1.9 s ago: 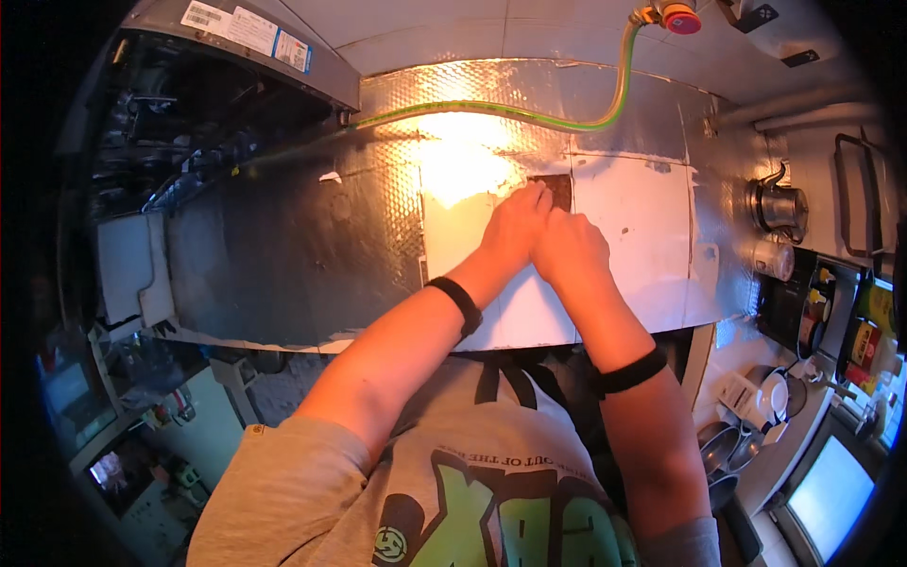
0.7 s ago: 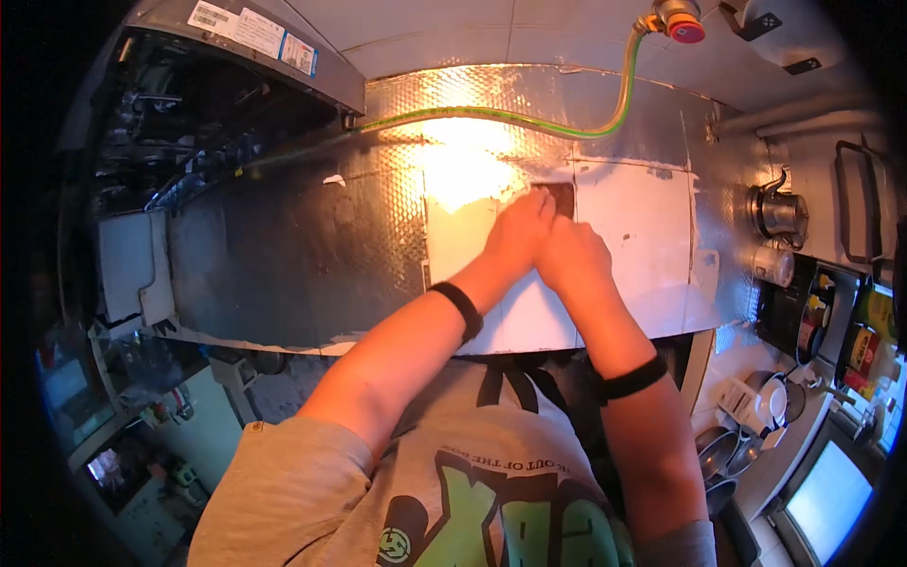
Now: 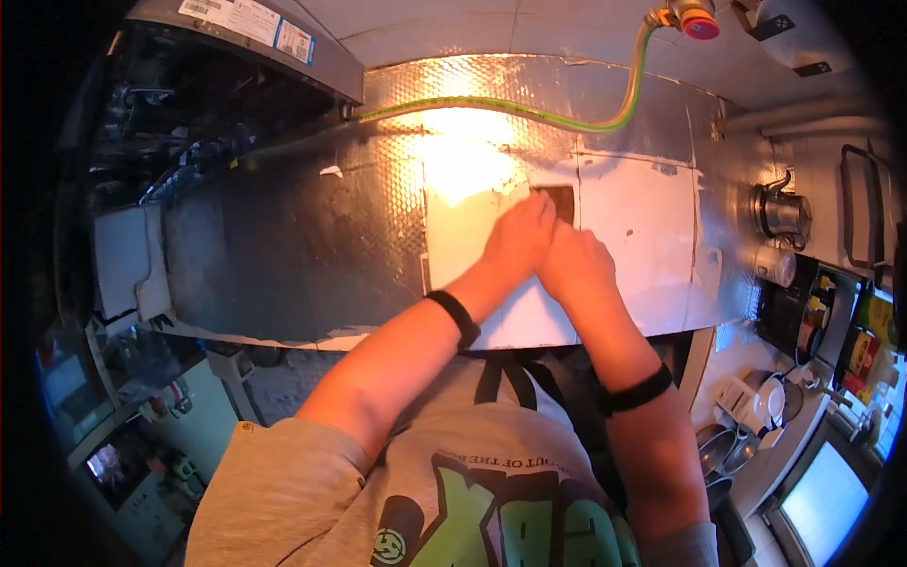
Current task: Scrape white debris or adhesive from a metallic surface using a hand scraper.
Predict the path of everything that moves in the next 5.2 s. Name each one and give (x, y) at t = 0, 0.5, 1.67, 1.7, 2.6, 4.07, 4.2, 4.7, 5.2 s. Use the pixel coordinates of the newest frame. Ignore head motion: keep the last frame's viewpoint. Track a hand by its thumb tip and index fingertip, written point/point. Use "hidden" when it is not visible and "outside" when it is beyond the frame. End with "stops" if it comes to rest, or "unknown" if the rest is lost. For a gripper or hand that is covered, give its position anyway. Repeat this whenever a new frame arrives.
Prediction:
rusty metal hand scraper: (564, 208) (564, 194) (560, 187) (561, 195) (561, 198) (548, 238) (542, 222) (543, 221) (542, 231)
left hand: (550, 231)/(550, 211) (551, 215)/(549, 195) (545, 217)/(546, 197) (545, 220)/(547, 199) (547, 217)/(549, 197) (528, 246)/(534, 214) (525, 228)/(530, 199) (529, 219)/(531, 199) (549, 222)/(533, 214)
right hand: (548, 246)/(556, 243) (549, 230)/(557, 229) (542, 229)/(551, 227) (544, 229)/(553, 227) (545, 234)/(555, 230) (547, 282)/(555, 243) (541, 269)/(549, 236) (540, 263)/(541, 240) (535, 276)/(538, 251)

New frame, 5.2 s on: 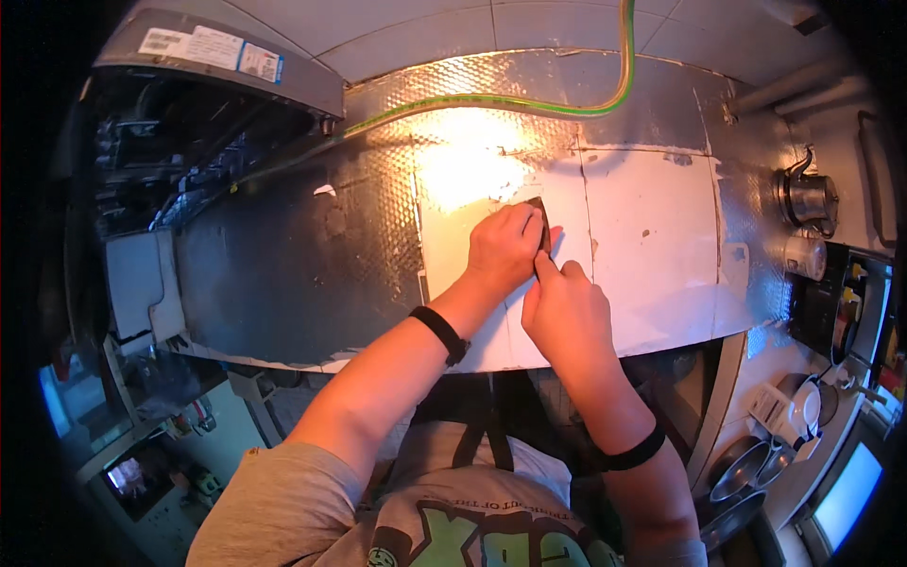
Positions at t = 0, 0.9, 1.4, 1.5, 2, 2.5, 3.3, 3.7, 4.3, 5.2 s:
rusty metal hand scraper: (546, 238) (554, 257) (545, 225) (544, 223) (541, 229) (535, 227) (530, 264) (548, 259) (497, 267) (546, 240)
left hand: (554, 228)/(535, 221) (540, 262)/(547, 235) (525, 250)/(522, 220) (525, 247)/(522, 217) (428, 222)/(427, 191) (431, 221)/(424, 185) (507, 264)/(518, 236) (491, 274)/(500, 243) (488, 272)/(490, 245) (533, 249)/(530, 230)
right hand: (539, 289)/(542, 260) (558, 299)/(554, 275) (540, 260)/(539, 226) (536, 252)/(535, 220) (543, 265)/(537, 229) (533, 259)/(535, 224) (536, 319)/(542, 265) (562, 316)/(568, 269) (486, 324)/(488, 281) (531, 288)/(538, 260)

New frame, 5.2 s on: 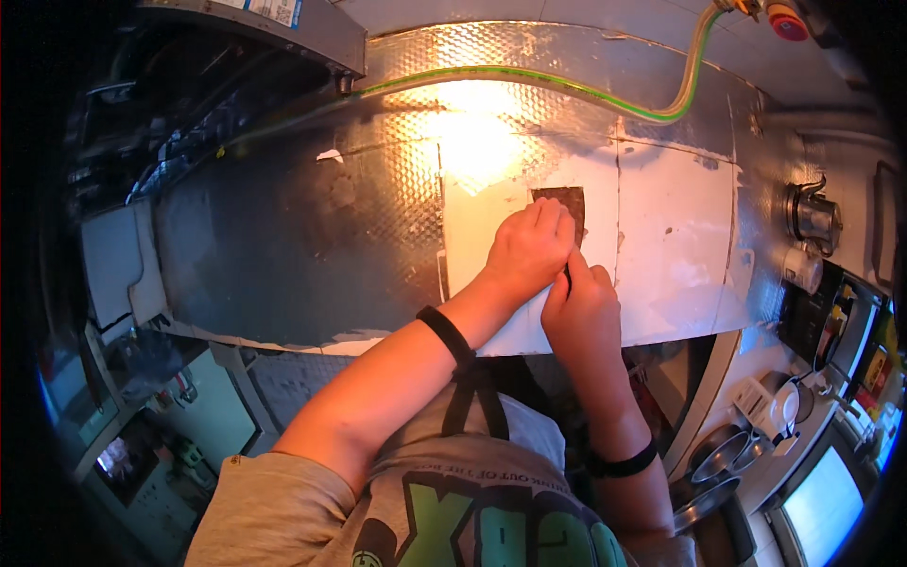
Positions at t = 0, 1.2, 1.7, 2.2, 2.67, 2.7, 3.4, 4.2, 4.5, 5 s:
rusty metal hand scraper: (575, 227) (579, 218) (579, 212) (582, 214) (587, 220) (586, 213) (588, 217) (590, 216) (592, 222) (591, 208)
left hand: (559, 234)/(558, 214) (563, 231)/(567, 207) (563, 224)/(565, 204) (567, 225)/(569, 205) (571, 225)/(570, 201) (570, 223)/(570, 199) (573, 228)/(572, 202) (573, 225)/(574, 199) (573, 225)/(575, 201) (569, 217)/(573, 203)
right hand: (560, 276)/(567, 248) (567, 272)/(571, 251) (569, 261)/(570, 250) (570, 260)/(572, 254) (569, 260)/(574, 251) (568, 260)/(574, 251) (569, 254)/(577, 245) (575, 255)/(576, 245) (573, 257)/(578, 248) (572, 247)/(579, 242)

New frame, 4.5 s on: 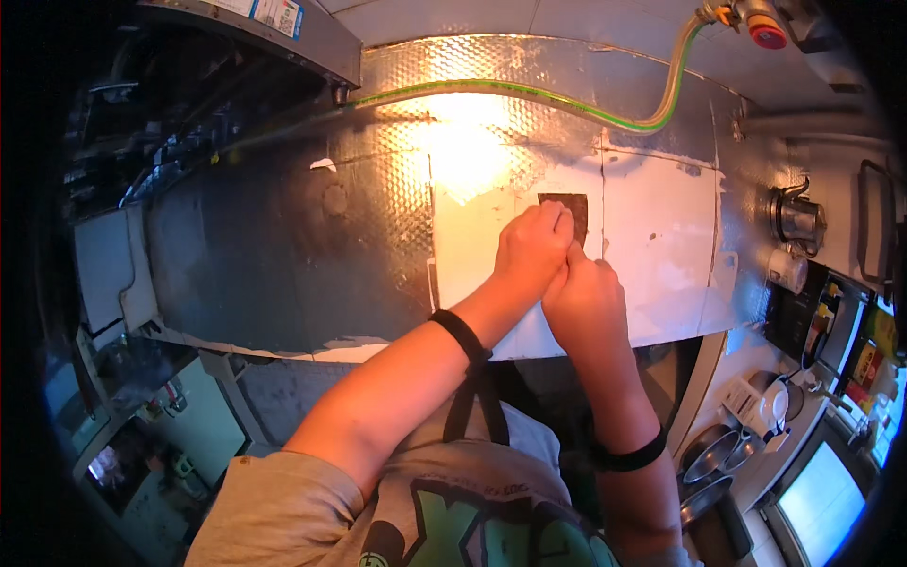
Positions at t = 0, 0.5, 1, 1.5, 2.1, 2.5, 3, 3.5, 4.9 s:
rusty metal hand scraper: (580, 227) (579, 213) (578, 208) (577, 210) (583, 206) (588, 216) (588, 211) (585, 200) (581, 203)
right hand: (561, 261)/(566, 252) (560, 251)/(567, 247) (560, 252)/(567, 244) (563, 251)/(566, 245) (567, 246)/(572, 242) (570, 251)/(574, 245) (574, 242)/(577, 240) (569, 238)/(574, 241) (562, 241)/(566, 239)

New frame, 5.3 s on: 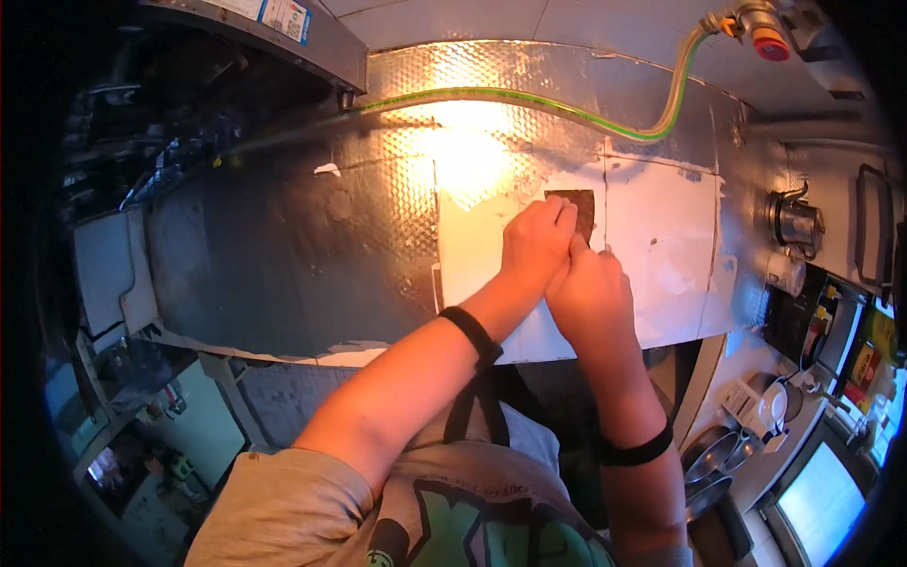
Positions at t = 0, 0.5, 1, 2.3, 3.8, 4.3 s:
rusty metal hand scraper: (584, 221) (582, 198) (578, 190) (580, 196) (584, 211) (581, 193)
left hand: (565, 228)/(567, 208) (566, 205)/(568, 188) (563, 202)/(565, 179) (560, 203)/(562, 178) (563, 215)/(568, 197) (566, 210)/(568, 191)
right hand: (561, 246)/(570, 246) (559, 237)/(570, 236) (557, 228)/(565, 229) (554, 229)/(564, 228) (562, 239)/(567, 240) (560, 233)/(564, 236)

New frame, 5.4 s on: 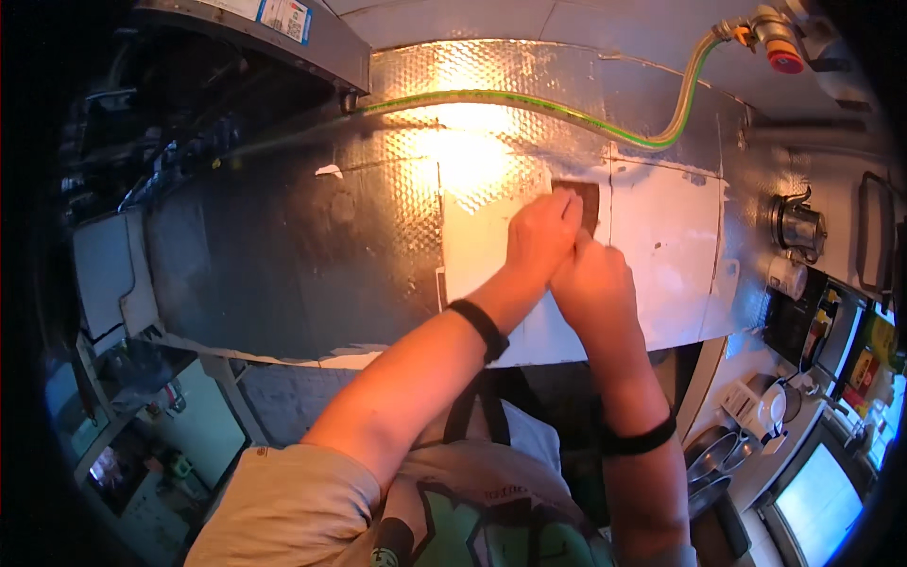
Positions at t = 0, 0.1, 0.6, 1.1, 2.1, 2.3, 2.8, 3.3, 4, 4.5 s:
rusty metal hand scraper: (590, 213) (594, 198) (590, 195) (591, 203) (589, 189) (590, 192) (589, 195) (590, 209) (596, 215) (599, 217)
left hand: (575, 219)/(575, 199) (580, 208)/(581, 187) (578, 205)/(578, 184) (572, 210)/(572, 189) (573, 199)/(574, 179) (572, 202)/(573, 188) (574, 206)/(575, 189) (566, 212)/(568, 200) (580, 230)/(581, 207) (581, 219)/(582, 207)
right hand: (566, 242)/(572, 249) (573, 231)/(580, 240) (566, 229)/(571, 232) (568, 230)/(573, 232) (564, 221)/(571, 223) (566, 229)/(572, 232) (570, 235)/(573, 233) (568, 237)/(571, 236) (575, 252)/(580, 254) (580, 243)/(584, 247)

